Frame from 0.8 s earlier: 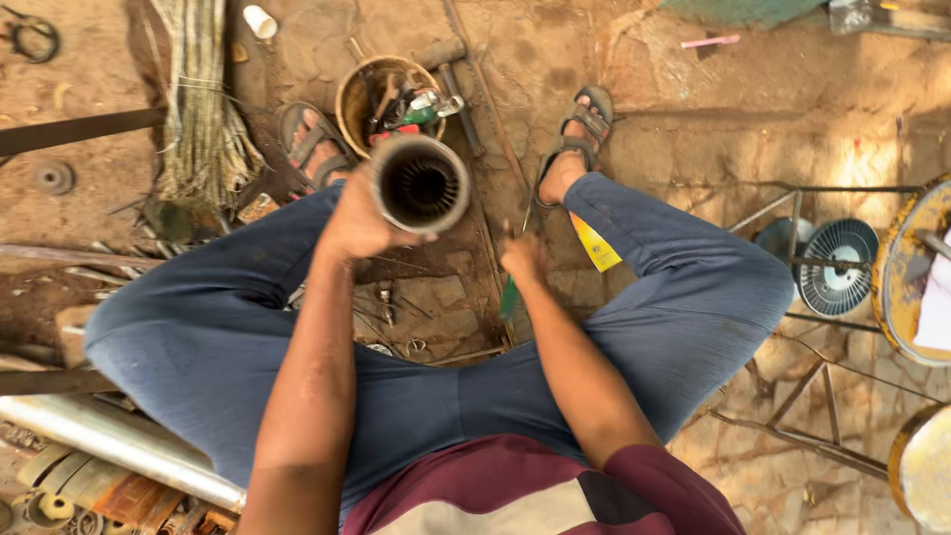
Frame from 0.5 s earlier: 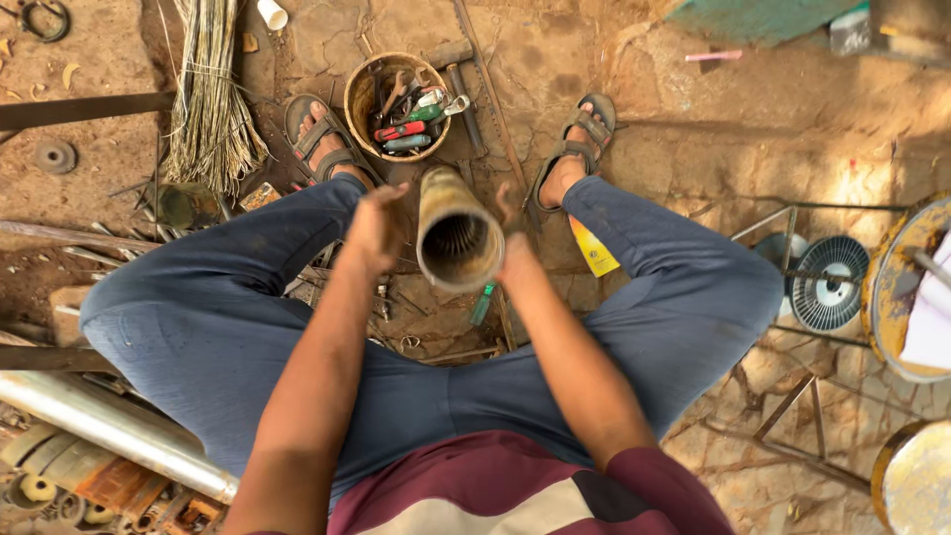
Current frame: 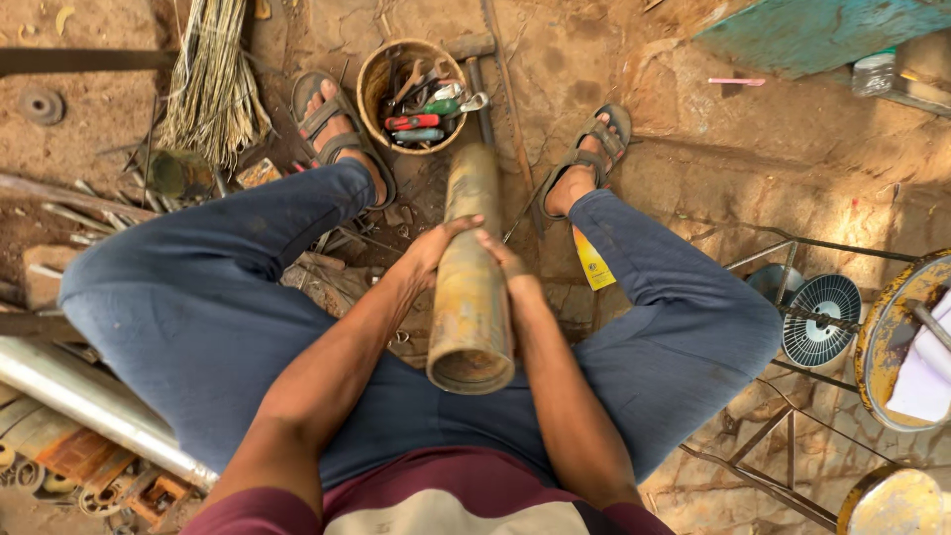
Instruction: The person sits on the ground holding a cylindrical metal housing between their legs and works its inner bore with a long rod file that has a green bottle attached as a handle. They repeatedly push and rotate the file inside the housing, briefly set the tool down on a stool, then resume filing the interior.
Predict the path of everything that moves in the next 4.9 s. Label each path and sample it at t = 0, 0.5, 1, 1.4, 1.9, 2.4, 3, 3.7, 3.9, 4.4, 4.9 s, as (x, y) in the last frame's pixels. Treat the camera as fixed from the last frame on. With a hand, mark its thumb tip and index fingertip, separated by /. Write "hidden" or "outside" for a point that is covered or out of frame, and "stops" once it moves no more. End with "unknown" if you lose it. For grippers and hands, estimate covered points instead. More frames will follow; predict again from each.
cylindrical metal housing: (471, 275) (627, 140) (525, 218) (505, 196) (485, 180) (485, 180) (492, 196) (502, 172) (502, 170) (491, 171) (492, 172)
long green-handled metal rod tool: (479, 289) (479, 289) (479, 289) (479, 289) (479, 289) (479, 289) (536, 277) (666, 248) (556, 312) (538, 318) (534, 305)
left hand: (496, 206)/(503, 221) (551, 251)/(536, 161) (499, 233)/(491, 165) (482, 215)/(474, 143) (431, 181)/(422, 113) (500, 256)/(438, 132) (510, 257)/(449, 140) (518, 244)/(457, 124) (521, 236)/(467, 123) (516, 223)/(471, 129) (512, 225)/(471, 129)
right hand: (474, 219)/(457, 232) (600, 207)/(648, 143) (525, 239)/(569, 181) (469, 220)/(520, 151) (451, 206)/(477, 166) (487, 236)/(501, 228) (528, 148)/(531, 155) (656, 272)/(651, 238) (531, 347)/(570, 284) (534, 364)/(555, 306) (545, 382)/(559, 320)

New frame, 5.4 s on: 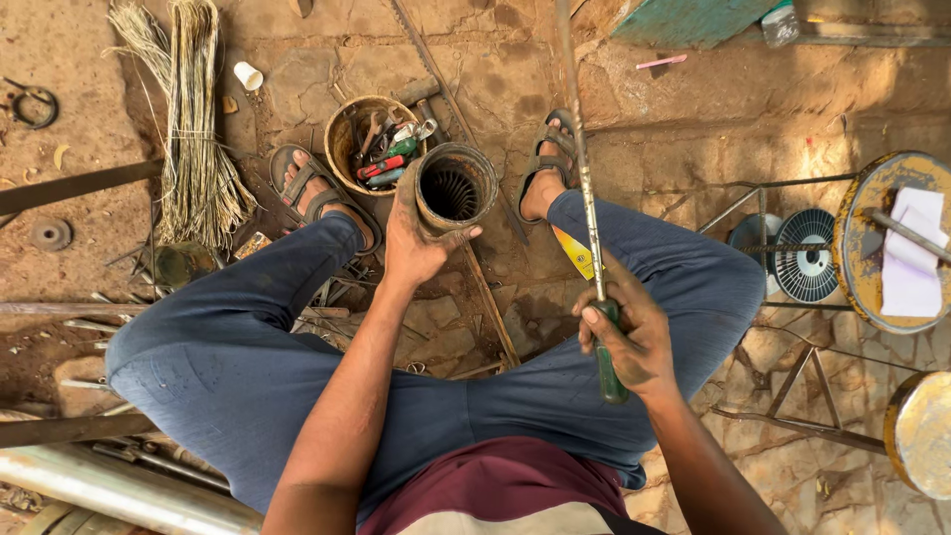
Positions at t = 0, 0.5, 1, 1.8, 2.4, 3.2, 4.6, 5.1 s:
cylindrical metal housing: (452, 189) (438, 187) (437, 194) (424, 168) (444, 179) (446, 174) (464, 191) (435, 183)
long green-handled metal rod tool: (591, 230) (563, 343) (584, 321) (506, 286) (513, 318) (520, 310) (568, 302) (530, 305)
left hand: (480, 232)/(424, 158) (462, 247)/(428, 151) (445, 245)/(432, 158) (450, 209)/(403, 144) (472, 217)/(443, 142) (470, 220)/(429, 118) (475, 243)/(483, 149) (391, 153)/(432, 141)
right hand: (586, 306)/(599, 246) (599, 413)/(586, 350) (603, 363)/(572, 288) (559, 370)/(530, 282) (554, 403)/(533, 295) (578, 401)/(546, 295) (658, 393)/(591, 300) (585, 389)/(552, 296)

